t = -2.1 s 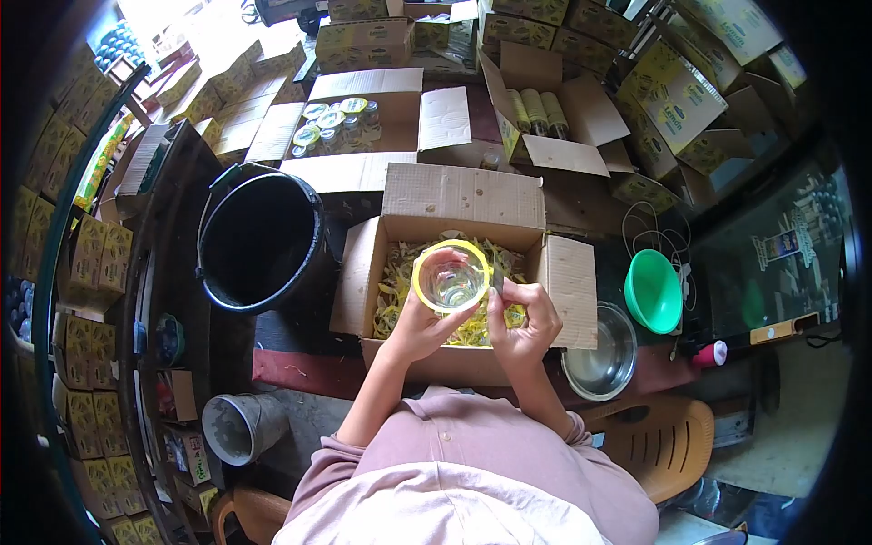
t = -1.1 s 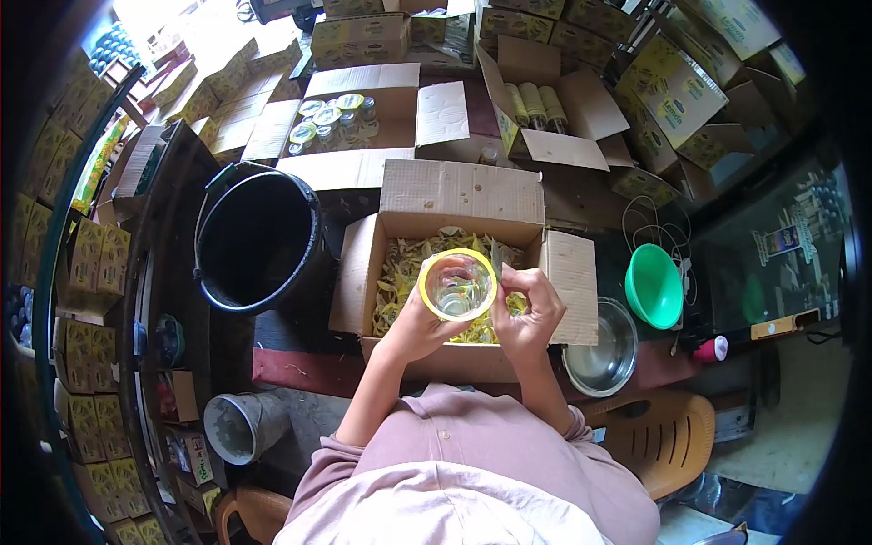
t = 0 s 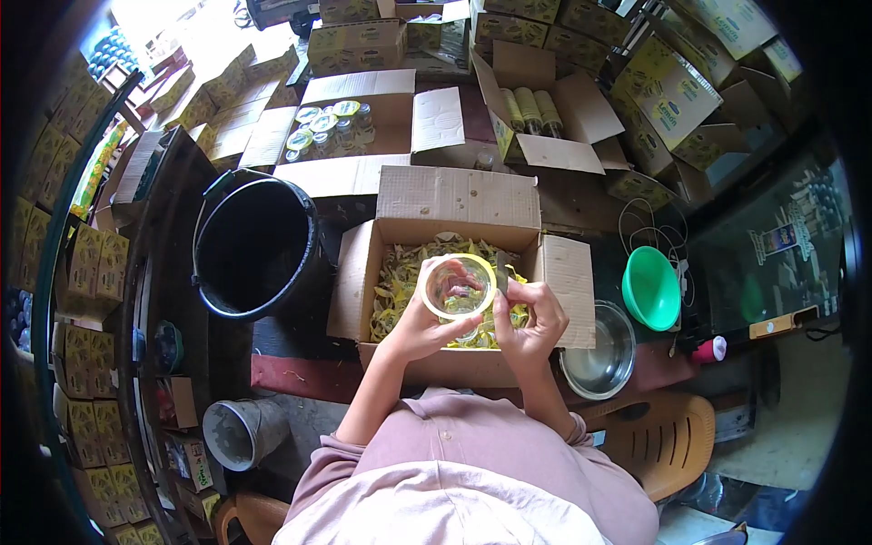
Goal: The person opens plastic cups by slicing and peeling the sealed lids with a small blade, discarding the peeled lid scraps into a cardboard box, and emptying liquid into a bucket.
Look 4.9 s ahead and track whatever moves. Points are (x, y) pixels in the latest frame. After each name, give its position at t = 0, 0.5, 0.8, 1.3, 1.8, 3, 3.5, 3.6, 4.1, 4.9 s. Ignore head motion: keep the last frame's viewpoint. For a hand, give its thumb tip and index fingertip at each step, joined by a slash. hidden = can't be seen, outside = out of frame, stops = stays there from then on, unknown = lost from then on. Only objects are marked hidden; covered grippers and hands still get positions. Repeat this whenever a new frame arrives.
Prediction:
clear plastic cup with yellow rim: (459, 292) (454, 297) (456, 304) (461, 298) (457, 297) (470, 306) stops
small metal blade: (501, 274) (496, 279) (490, 281) (501, 283) (497, 291) (502, 277) stops
left hand: (479, 320)/(463, 262) (469, 331)/(459, 274) (468, 341)/(464, 285) (472, 334)/(456, 272) (480, 325)/(459, 272) (477, 336)/(475, 284) (476, 339)/(472, 282) (484, 334)/(463, 273) (479, 334)/(466, 280) (485, 332)/(460, 271)
right hand: (499, 295)/(506, 286) (496, 297)/(501, 287) (492, 301)/(495, 287) (498, 305)/(505, 296) (496, 312)/(503, 307) (501, 300)/(507, 290) stops

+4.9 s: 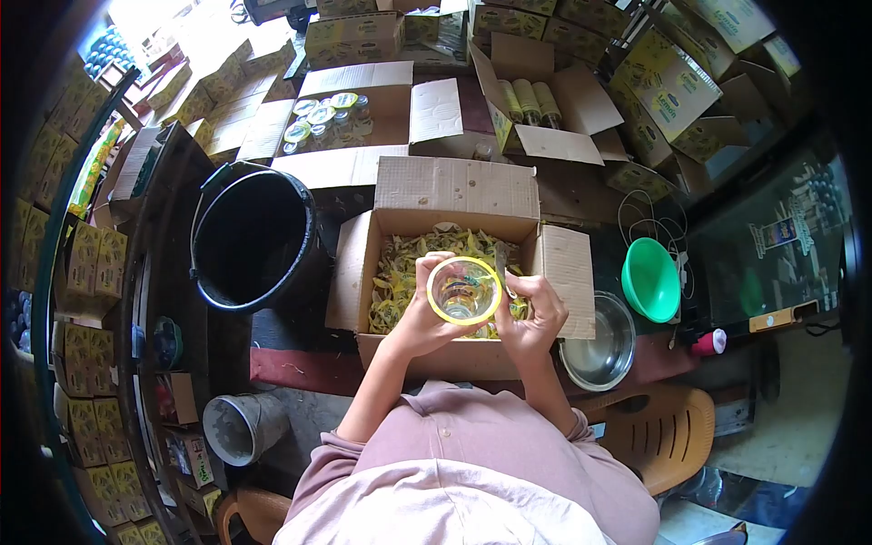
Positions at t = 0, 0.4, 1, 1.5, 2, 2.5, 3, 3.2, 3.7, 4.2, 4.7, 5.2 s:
clear plastic cup with yellow rim: (465, 292) (463, 281) (458, 275) (464, 283) (464, 286) (464, 291) (461, 288) (463, 293) (458, 290) (460, 296) (458, 284) (458, 284)
left hand: (484, 321)/(459, 259) (480, 310)/(462, 255) (477, 302)/(455, 252) (478, 310)/(461, 259) (479, 318)/(466, 261) (480, 320)/(467, 264) (475, 319)/(466, 263) (475, 322)/(469, 266) (479, 315)/(461, 258) (477, 322)/(465, 265) (462, 307)/(454, 251) (474, 310)/(450, 252)

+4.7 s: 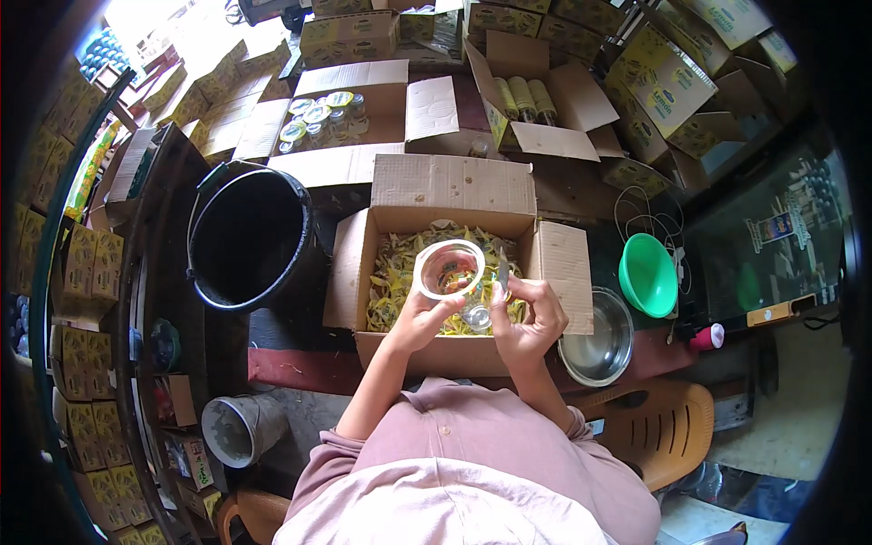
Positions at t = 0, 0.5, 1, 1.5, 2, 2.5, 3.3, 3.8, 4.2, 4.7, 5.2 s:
clear plastic cup with yellow rim: (456, 279) (457, 279) (458, 281) (459, 283) (457, 285) (457, 286) (458, 285) (443, 294) (434, 297) (421, 290) (282, 238)
small metal blade: (503, 270) (494, 267) (504, 260) (494, 264) (495, 272) (491, 264) (496, 276) (524, 246) (505, 276) (529, 280) (504, 302)
left hand: (461, 302)/(452, 247) (473, 305)/(448, 247) (464, 305)/(451, 249) (471, 312)/(460, 254) (462, 310)/(451, 249) (473, 315)/(458, 252) (466, 315)/(458, 252) (424, 307)/(448, 246) (420, 316)/(437, 247) (441, 310)/(417, 262) (237, 248)/(254, 223)
right hand: (498, 292)/(508, 280) (492, 291)/(499, 280) (499, 283)/(507, 277) (494, 291)/(499, 278) (494, 295)/(500, 286) (494, 291)/(498, 278) (493, 296)/(500, 289) (519, 264)/(527, 251) (512, 292)/(515, 264) (534, 295)/(537, 282) (509, 314)/(509, 306)

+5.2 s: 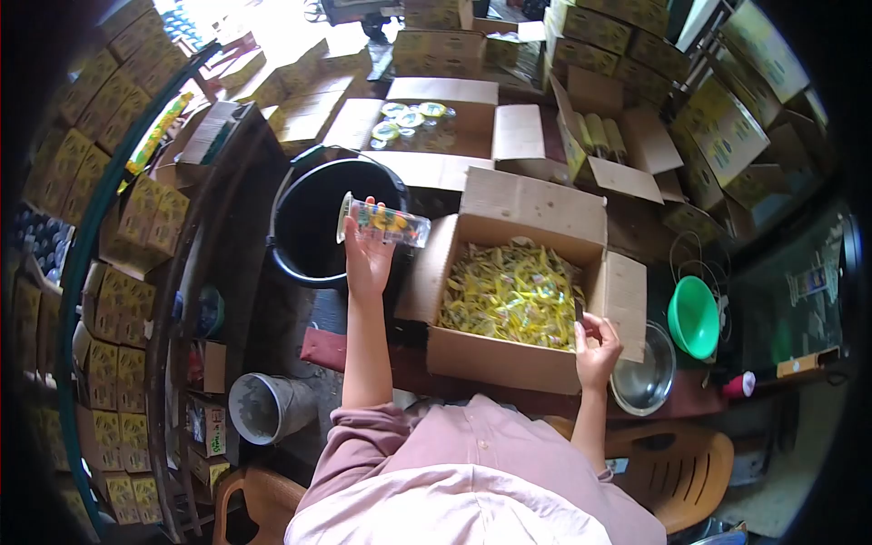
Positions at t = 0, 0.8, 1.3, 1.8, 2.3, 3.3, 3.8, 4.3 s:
clear plastic cup with yellow rim: (384, 222) (350, 226) (346, 213) (565, 140) (558, 190) (561, 179) (561, 179) hidden
small metal blade: (579, 313) (583, 334) (603, 304) (619, 285) (611, 270) (574, 249) (575, 242) (587, 254)
sealed plastic cup with yellow lemon lid: hidden hidden hidden hidden hidden hidden (446, 147) (431, 124)
left hand: (342, 220)/(359, 203) (338, 227)/(354, 211) (331, 212)/(345, 191) (560, 149)/(541, 136) (558, 179)/(560, 177) (425, 174)/(412, 169) (442, 151)/(432, 130) (423, 119)/(378, 93)
right hand: (581, 326)/(583, 318) (585, 348)/(590, 339) (604, 316)/(608, 307) (621, 295)/(625, 287) (614, 279)/(616, 270) (578, 256)/(580, 248) (579, 249)/(582, 241) (582, 267)/(591, 249)

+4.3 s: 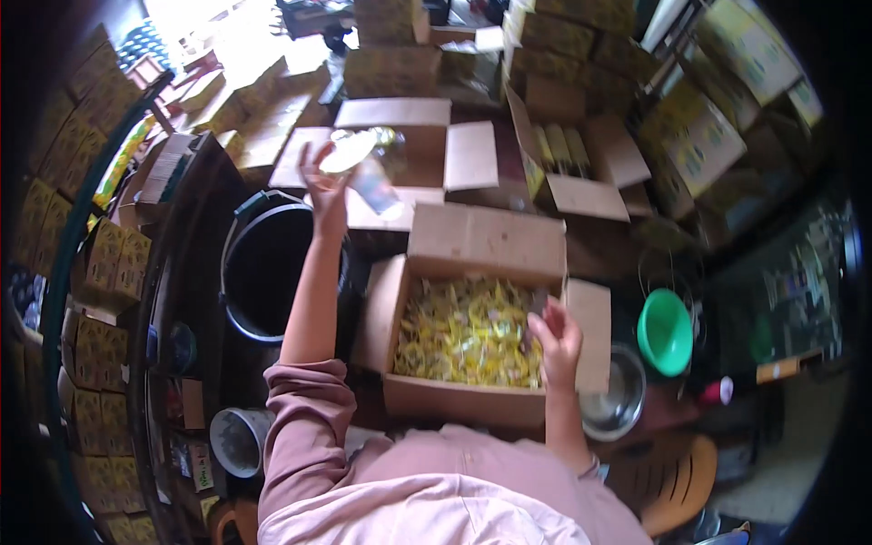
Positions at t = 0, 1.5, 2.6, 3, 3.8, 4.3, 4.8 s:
small metal blade: (537, 305) (629, 395) (650, 347) (276, 261) (265, 269) (275, 273) (278, 279)
sealed plastic cup with yellow lemon lid: (364, 172) (282, 290) (280, 277) (276, 279) (277, 280) stops
left hand: (354, 168)/(306, 143) (289, 281)/(267, 265) (306, 286)/(269, 256) (301, 287)/(264, 258) (299, 289)/(267, 257) (302, 289)/(269, 258) (299, 301)/(277, 261)
right hand: (531, 320)/(541, 300) (632, 403)/(637, 392) (644, 347)/(655, 348) (295, 267)/(279, 254) (285, 284)/(272, 271) (295, 287)/(280, 278) (306, 276)/(287, 277)

